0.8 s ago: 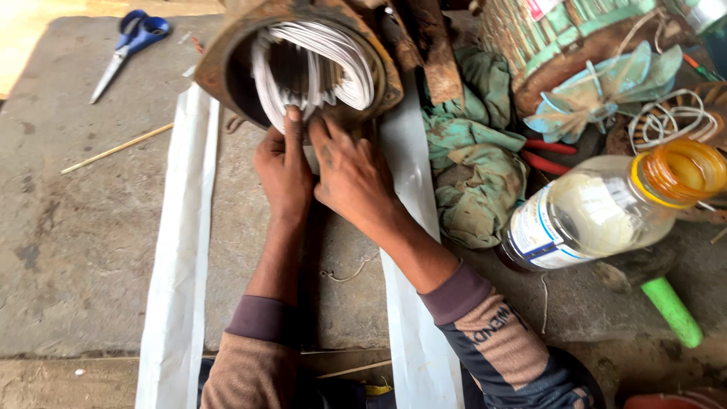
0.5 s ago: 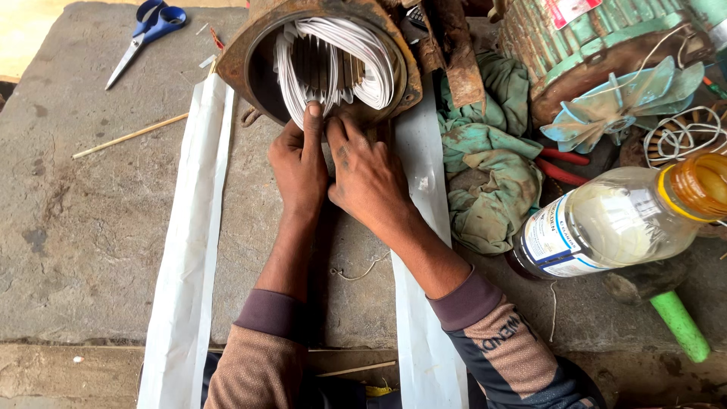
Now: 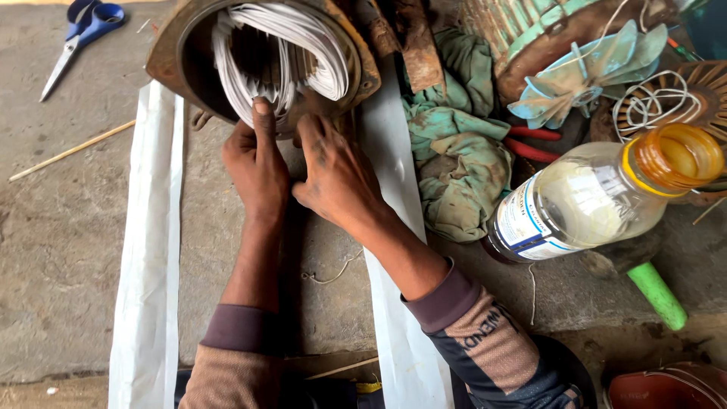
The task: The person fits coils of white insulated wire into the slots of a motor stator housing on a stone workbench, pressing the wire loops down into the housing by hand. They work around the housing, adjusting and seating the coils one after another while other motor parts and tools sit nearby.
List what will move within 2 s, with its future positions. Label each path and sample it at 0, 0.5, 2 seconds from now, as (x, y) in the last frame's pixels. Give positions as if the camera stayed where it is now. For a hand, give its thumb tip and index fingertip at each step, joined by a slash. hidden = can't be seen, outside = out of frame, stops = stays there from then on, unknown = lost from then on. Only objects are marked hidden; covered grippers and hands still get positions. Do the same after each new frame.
left hand: (261, 102)/(278, 136) (266, 102)/(286, 132) (258, 112)/(275, 120)
right hand: (306, 181)/(303, 131) (306, 168)/(288, 105) (300, 182)/(290, 134)

